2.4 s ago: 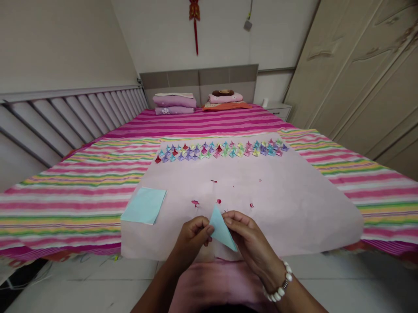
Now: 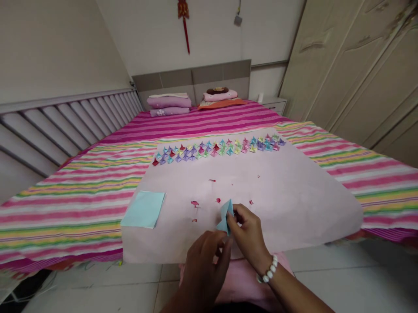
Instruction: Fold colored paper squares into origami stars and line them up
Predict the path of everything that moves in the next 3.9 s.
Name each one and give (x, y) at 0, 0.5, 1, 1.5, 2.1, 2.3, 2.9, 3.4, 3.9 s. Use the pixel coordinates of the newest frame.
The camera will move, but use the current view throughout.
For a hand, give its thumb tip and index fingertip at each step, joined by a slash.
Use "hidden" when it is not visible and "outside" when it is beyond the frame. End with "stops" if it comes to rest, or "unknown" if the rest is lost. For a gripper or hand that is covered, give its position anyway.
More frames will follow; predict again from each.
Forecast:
light blue folded origami paper: (225, 217) (222, 214) (218, 219) (219, 223) (219, 230) (216, 224) (222, 217) (220, 221) (221, 227)
left hand: (226, 244)/(227, 239) (221, 223)/(223, 217) (216, 224)/(217, 207) (218, 224)/(217, 206) (216, 215)/(216, 210) (210, 211)/(209, 206) (218, 224)/(217, 220) (219, 228)/(216, 238) (217, 223)/(219, 229)
right hand: (227, 212)/(225, 217) (224, 217)/(216, 215) (228, 221)/(216, 215) (231, 222)/(216, 219) (228, 222)/(217, 219) (228, 215)/(224, 201) (221, 219)/(225, 197) (220, 221)/(223, 226) (220, 222)/(224, 229)

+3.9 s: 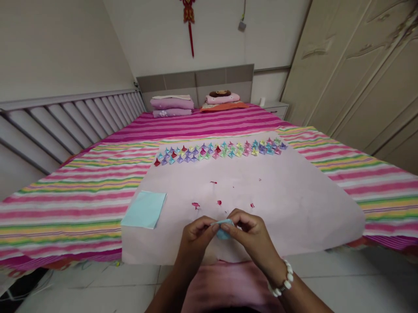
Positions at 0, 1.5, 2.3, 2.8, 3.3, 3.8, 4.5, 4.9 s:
light blue folded origami paper: (223, 229) (217, 231) (219, 227) (219, 233) (219, 236) (219, 237) (218, 228) (218, 226)
left hand: (219, 225)/(221, 231) (214, 218)/(213, 229) (218, 232)/(209, 226) (219, 235)/(219, 233) (218, 237)/(221, 233) (214, 237)/(217, 235) (222, 239)/(213, 236) (224, 234)/(220, 226)
right hand: (223, 224)/(226, 230) (214, 237)/(224, 246) (225, 224)/(224, 217) (222, 238)/(226, 233) (222, 235)/(224, 234) (225, 238)/(224, 236) (222, 238)/(224, 229) (220, 231)/(221, 218)

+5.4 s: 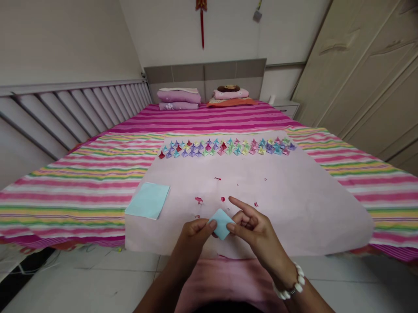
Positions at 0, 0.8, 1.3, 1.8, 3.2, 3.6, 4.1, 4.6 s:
light blue folded origami paper: (221, 223) (218, 211) (225, 227) (222, 223) (225, 233) (223, 231) (224, 232) (223, 228)
left hand: (216, 221)/(217, 237) (220, 215)/(221, 224) (227, 229)/(232, 236) (217, 226)/(221, 219) (221, 234)/(216, 231) (225, 236)/(220, 228) (220, 226)/(221, 233) (220, 223)/(218, 225)
right hand: (229, 222)/(228, 198) (234, 215)/(232, 196) (228, 224)/(228, 226) (224, 225)/(227, 224) (231, 238)/(226, 223) (225, 233)/(228, 233) (225, 230)/(230, 233) (229, 223)/(231, 229)

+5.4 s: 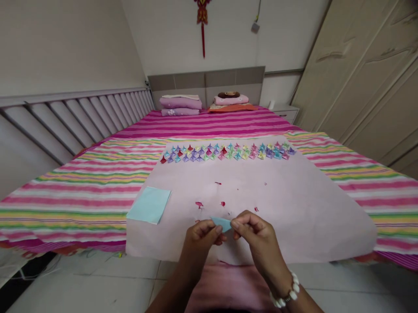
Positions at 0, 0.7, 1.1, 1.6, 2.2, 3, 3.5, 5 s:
light blue folded origami paper: (223, 224) (226, 234) (225, 233) (226, 222) stops
left hand: (223, 225)/(224, 230) (219, 230)/(214, 230) (218, 228)/(215, 228) (229, 229)/(226, 217) (223, 225)/(223, 217) (223, 218)/(224, 221) (226, 226)/(225, 231) (223, 226)/(220, 216)
right hand: (232, 221)/(235, 228) (228, 227)/(231, 236) (228, 224)/(223, 229) (227, 225)/(222, 223) (232, 224)/(226, 223) (225, 222)/(226, 226) (229, 220)/(231, 227) (230, 225)/(231, 217)

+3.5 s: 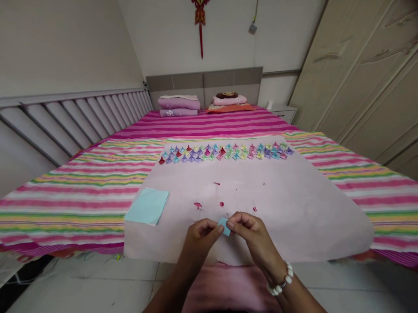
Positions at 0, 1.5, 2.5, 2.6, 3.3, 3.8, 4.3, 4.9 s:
left hand: (224, 227)/(223, 232) (222, 226)/(219, 217) (225, 235)/(219, 229) (225, 237)/(222, 229) (227, 234)/(227, 233) (226, 234)/(221, 232) (226, 233)/(218, 230) (226, 229)/(218, 222)
right hand: (227, 220)/(229, 228) (228, 226)/(230, 218) (223, 236)/(224, 229) (223, 234)/(225, 229) (226, 234)/(229, 235) (227, 235)/(226, 236) (226, 234)/(227, 225) (227, 228)/(231, 219)

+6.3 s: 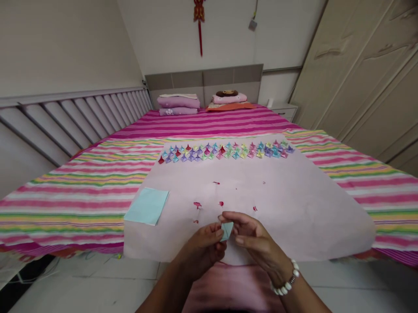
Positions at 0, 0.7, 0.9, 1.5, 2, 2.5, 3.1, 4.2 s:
left hand: (225, 230)/(226, 230) (225, 230)/(222, 232) (225, 230)/(222, 232) (222, 231)/(223, 231) (229, 233)/(222, 227) (227, 231)/(224, 227) (225, 231)/(225, 226) (228, 239)/(224, 239)
right hand: (236, 239)/(227, 214) (226, 231)/(226, 229) (226, 234)/(225, 228) (230, 232)/(232, 231) (232, 231)/(228, 217) (228, 233)/(228, 227) (233, 235)/(229, 228) (230, 233)/(225, 235)

